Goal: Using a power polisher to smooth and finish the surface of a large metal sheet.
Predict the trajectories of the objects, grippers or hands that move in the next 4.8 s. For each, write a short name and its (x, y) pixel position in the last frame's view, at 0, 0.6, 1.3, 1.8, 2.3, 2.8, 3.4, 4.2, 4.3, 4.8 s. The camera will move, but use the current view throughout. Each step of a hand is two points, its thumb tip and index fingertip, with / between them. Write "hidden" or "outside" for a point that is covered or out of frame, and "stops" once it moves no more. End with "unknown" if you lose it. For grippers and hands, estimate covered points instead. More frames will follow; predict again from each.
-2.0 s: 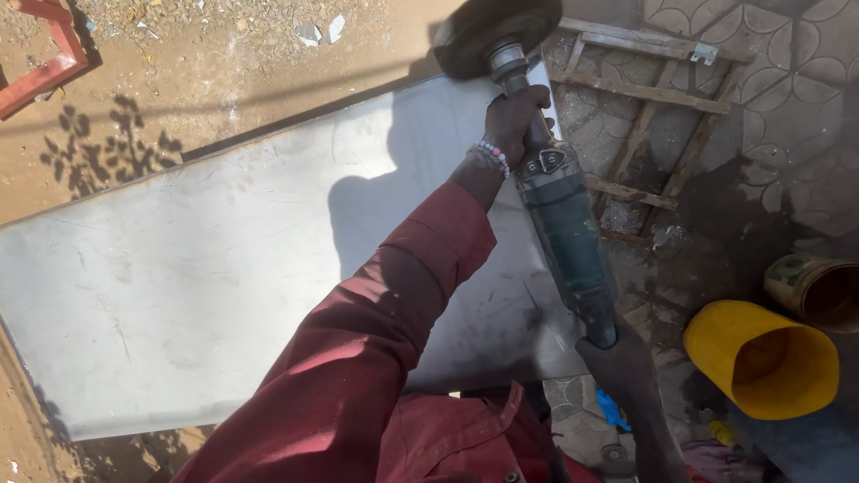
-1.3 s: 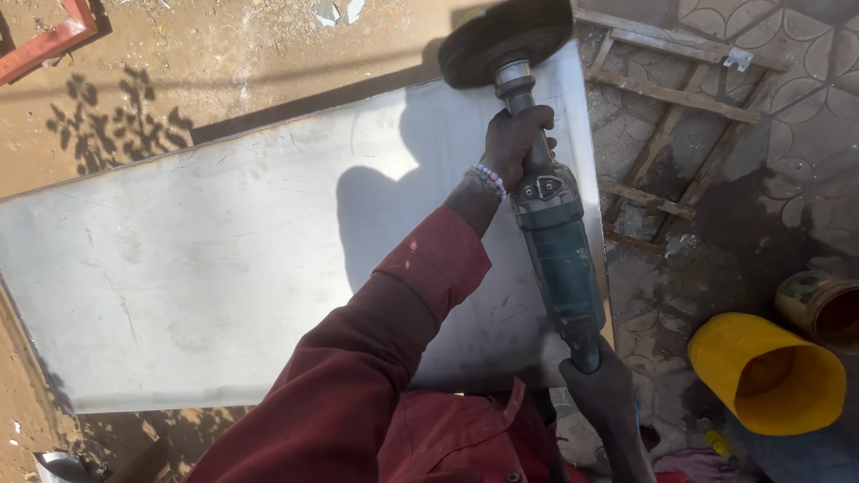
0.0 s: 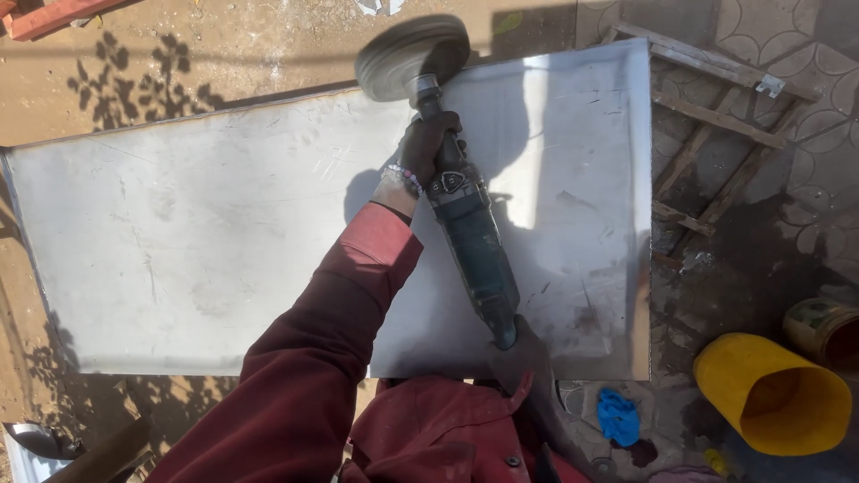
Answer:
teal power polisher with buffing wheel: (456, 192) (639, 179) (622, 196) (508, 197) (478, 192) (426, 180) (485, 182) (466, 178) (471, 173) (372, 191)
left hand: (458, 128)/(454, 129) (665, 111)/(657, 114) (643, 122)/(638, 124) (515, 128)/(512, 134) (485, 124)/(481, 125) (435, 111)/(432, 113) (498, 115)/(494, 113) (477, 114)/(481, 111) (467, 105)/(469, 104) (364, 130)/(363, 136)
right hand: (510, 347)/(513, 332) (599, 349)/(607, 352) (599, 367)/(608, 368) (509, 353)/(519, 336) (488, 350)/(500, 340) (444, 330)/(455, 318) (480, 352)/(494, 337) (466, 340)/(480, 329) (469, 343)/(484, 331) (416, 342)/(421, 329)

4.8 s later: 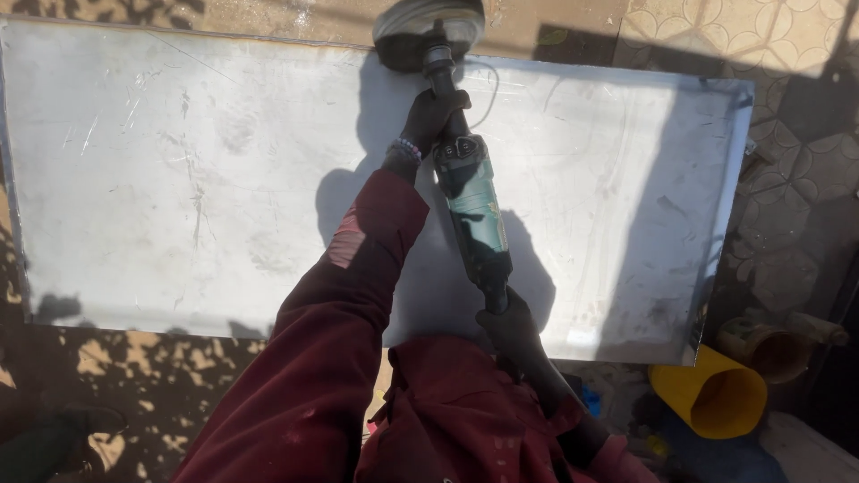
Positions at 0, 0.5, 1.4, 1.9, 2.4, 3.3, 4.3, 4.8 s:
teal power polisher with buffing wheel: (463, 165) (542, 172) (599, 187) (517, 184) (676, 196) (680, 194) (441, 162) (575, 176)
left hand: (467, 103)/(459, 109) (554, 110)/(531, 109) (631, 117)/(603, 133) (535, 125)/(505, 125) (710, 144)/(689, 145) (718, 138)/(695, 145) (446, 102)/(417, 100) (594, 117)/(576, 121)
right hand: (484, 319)/(485, 307) (527, 329)/(535, 326) (566, 337)/(574, 334) (524, 328)/(529, 311) (627, 339)/(632, 340) (629, 340)/(634, 342) (473, 311)/(477, 296) (558, 333)/(563, 332)

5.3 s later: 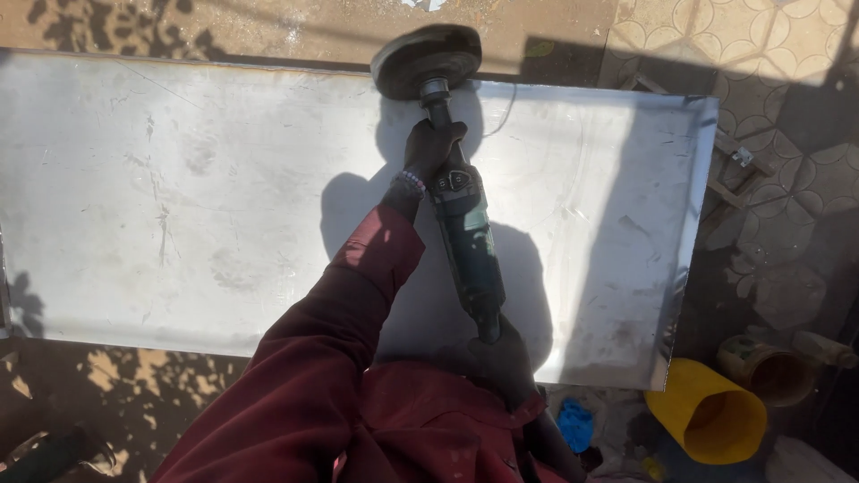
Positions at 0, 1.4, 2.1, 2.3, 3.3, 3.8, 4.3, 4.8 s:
teal power polisher with buffing wheel: (458, 192) (533, 205) (410, 178) (443, 191) (364, 178) (369, 175) (376, 175) (403, 175)
left hand: (462, 133)/(456, 139) (552, 146)/(542, 154) (427, 130)/(411, 123) (461, 140)/(443, 134) (386, 126)/(373, 122) (381, 112)/(376, 113) (401, 123)/(388, 118) (426, 116)/(411, 116)
right hand: (478, 344)/(476, 333) (518, 349)/(524, 349) (414, 327)/(423, 317) (435, 339)/(444, 329) (348, 327)/(365, 315) (356, 321)/(376, 306) (363, 321)/(380, 306) (386, 324)/(405, 309)

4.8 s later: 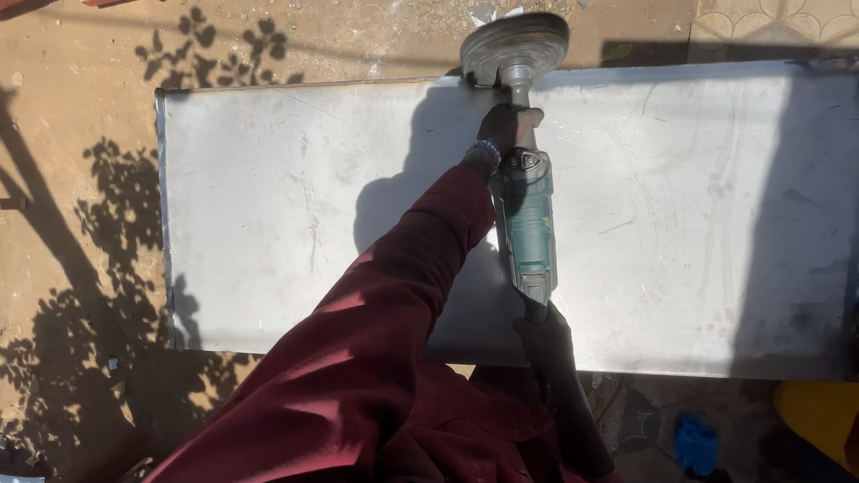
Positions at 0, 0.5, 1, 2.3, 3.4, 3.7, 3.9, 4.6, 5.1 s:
teal power polisher with buffing wheel: (525, 174) (515, 178) (485, 181) (422, 180) (454, 187) (484, 187) (431, 189) (460, 179) (450, 183)
left hand: (547, 114)/(524, 118) (538, 121)/(516, 120) (501, 126)/(481, 124) (429, 123)/(418, 126) (457, 126)/(455, 136) (491, 128)/(486, 136) (443, 129)/(431, 133) (476, 119)/(464, 122) (461, 121)/(447, 125)
right hand: (517, 326)/(530, 311) (505, 322)/(516, 310) (490, 324)/(500, 308) (439, 319)/(449, 307) (464, 331)/(471, 326) (483, 338)/(491, 334) (467, 334)/(478, 331) (459, 326)/(472, 315) (463, 325)/(476, 313)

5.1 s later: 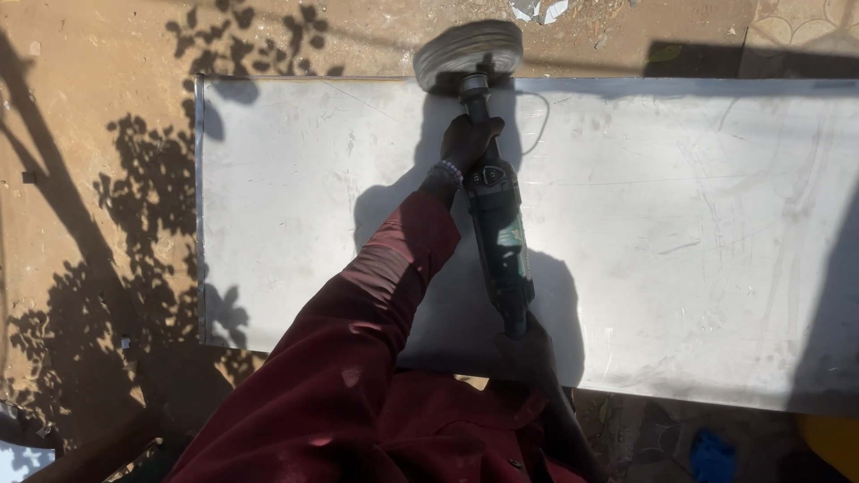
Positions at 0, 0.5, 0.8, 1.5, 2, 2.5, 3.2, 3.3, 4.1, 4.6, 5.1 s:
teal power polisher with buffing wheel: (491, 189) (627, 206) (570, 197) (683, 213) (499, 190) (403, 178) (420, 186) (404, 182) (419, 183) (440, 188) (448, 192)
left hand: (509, 126)/(489, 128) (645, 142)/(622, 143) (593, 132)/(578, 143) (732, 145)/(705, 152) (520, 127)/(498, 128) (402, 123)/(395, 120) (422, 118)/(420, 122) (409, 116)/(405, 122) (415, 118)/(408, 127) (431, 113)/(421, 125) (460, 125)/(437, 133)
right hand: (497, 334)/(509, 322) (592, 359)/(591, 325) (568, 353)/(565, 337) (629, 360)/(635, 347) (501, 338)/(509, 331) (420, 320)/(432, 305) (425, 329)/(438, 319) (415, 324)/(429, 312) (421, 328)/(433, 317) (435, 332)/(444, 322) (444, 332)/(455, 321)

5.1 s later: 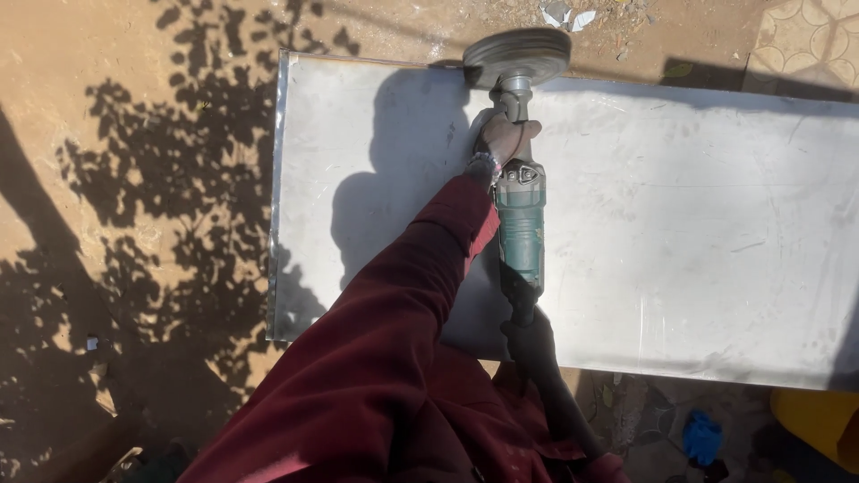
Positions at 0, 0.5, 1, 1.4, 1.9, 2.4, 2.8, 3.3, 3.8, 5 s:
teal power polisher with buffing wheel: (519, 186) (468, 173) (550, 190) (539, 192) (433, 169) (493, 168) (459, 170) (568, 190) (695, 201) (473, 176)
left hand: (543, 121)/(509, 128) (483, 118)/(462, 115) (573, 111)/(536, 123) (571, 133)/(537, 130) (442, 116)/(429, 118) (506, 115)/(490, 110) (475, 115)/(457, 116) (600, 135)/(563, 130) (731, 124)/(692, 131) (488, 112)/(474, 123)
right hand: (507, 324)/(514, 314) (476, 314)/(484, 302) (524, 327)/(533, 317) (520, 331)/(532, 323) (456, 316)/(460, 304) (480, 322)/(490, 314) (466, 321)/(475, 309) (545, 337)/(553, 325) (662, 343)/(669, 334) (479, 319)/(482, 310)

